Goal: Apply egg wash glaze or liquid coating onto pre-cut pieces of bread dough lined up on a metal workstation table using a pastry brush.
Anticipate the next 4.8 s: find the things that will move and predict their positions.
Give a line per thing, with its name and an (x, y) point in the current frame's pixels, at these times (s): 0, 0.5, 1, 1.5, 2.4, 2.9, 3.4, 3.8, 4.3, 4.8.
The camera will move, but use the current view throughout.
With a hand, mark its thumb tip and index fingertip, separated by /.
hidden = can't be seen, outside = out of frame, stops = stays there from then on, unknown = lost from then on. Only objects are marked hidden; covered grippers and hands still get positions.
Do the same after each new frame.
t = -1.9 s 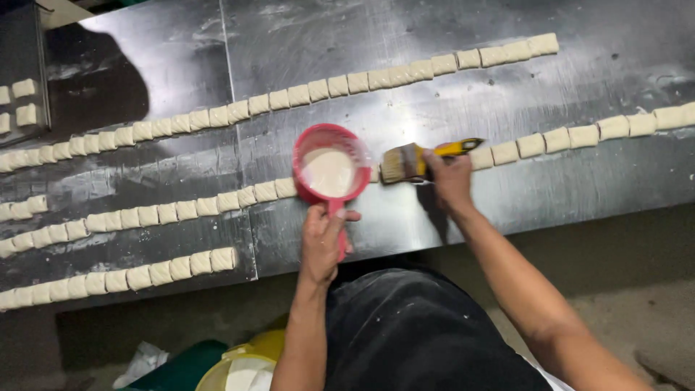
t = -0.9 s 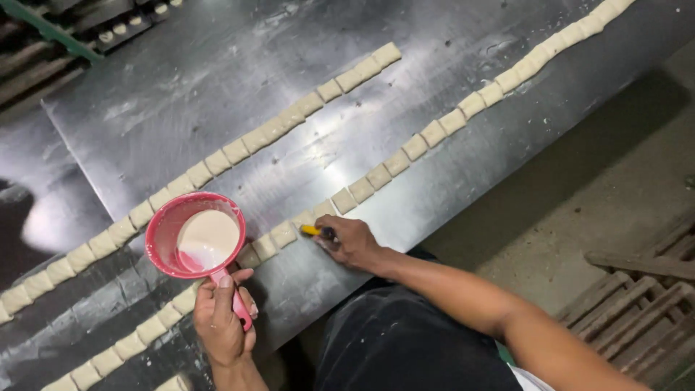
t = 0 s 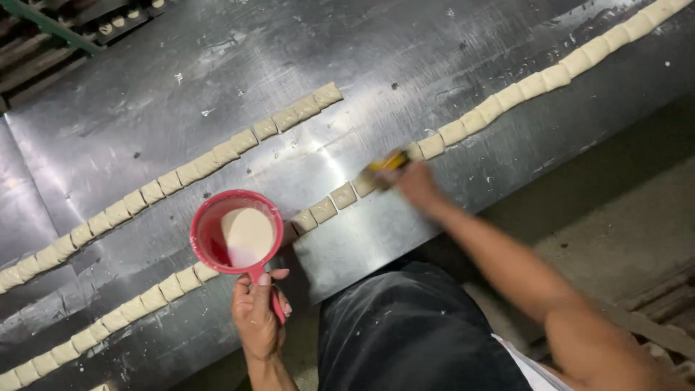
pink plastic scoop cup: (237, 232) (355, 183) (402, 156) (431, 138) (421, 119) (448, 88) (499, 102) (524, 102) (553, 80) (548, 110)
yellow-handled pastry brush: (387, 167) (466, 142) (443, 138) (494, 121) outside (581, 58) (633, 30) outside (656, 10) outside
left hand: (262, 277)/(261, 273) (356, 234)/(355, 228) (392, 206)/(393, 201) (421, 188)/(421, 181) (447, 157)/(440, 157) (471, 132)/(462, 133) (529, 139)/(520, 141) (559, 141)/(549, 143) (584, 120)/(575, 122) (590, 147)/(576, 145)
right hand: (386, 170)/(395, 167) (460, 141)/(472, 132) (438, 144)/(450, 137) (484, 124)/(497, 117) outside (580, 61)/(584, 61) (646, 26)/(648, 18) outside (674, 20)/(661, 10) outside

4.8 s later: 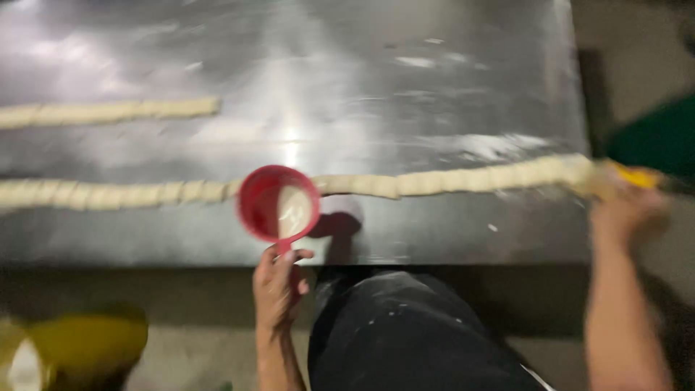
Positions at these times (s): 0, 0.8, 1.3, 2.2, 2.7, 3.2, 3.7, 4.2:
pink plastic scoop cup: (278, 204) (152, 301) (96, 341) outside outside outside outside outside
yellow-handled pastry brush: (619, 176) (131, 239) (89, 331) outside outside outside outside outside
left hand: (289, 252)/(293, 245) (176, 331)/(186, 321) (128, 367)/(136, 352) outside outside unknown
right hand: (607, 176)/(623, 183) (122, 243)/(129, 227) (88, 294)/(85, 280) (109, 325)/(109, 324) outside outside (3, 369)/(8, 368) (15, 343)/(20, 343)

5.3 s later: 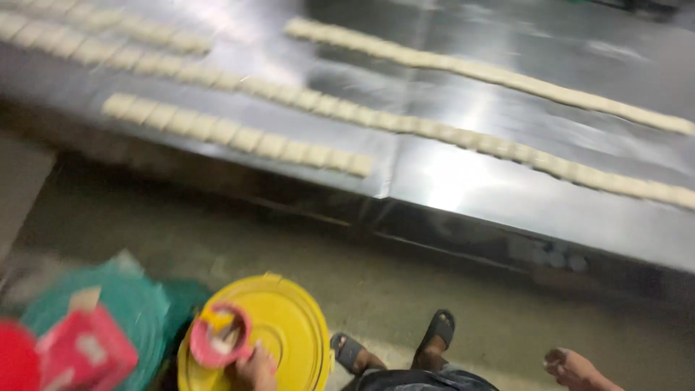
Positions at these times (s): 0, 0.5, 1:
right hand: (549, 359)/(541, 356) outside outside

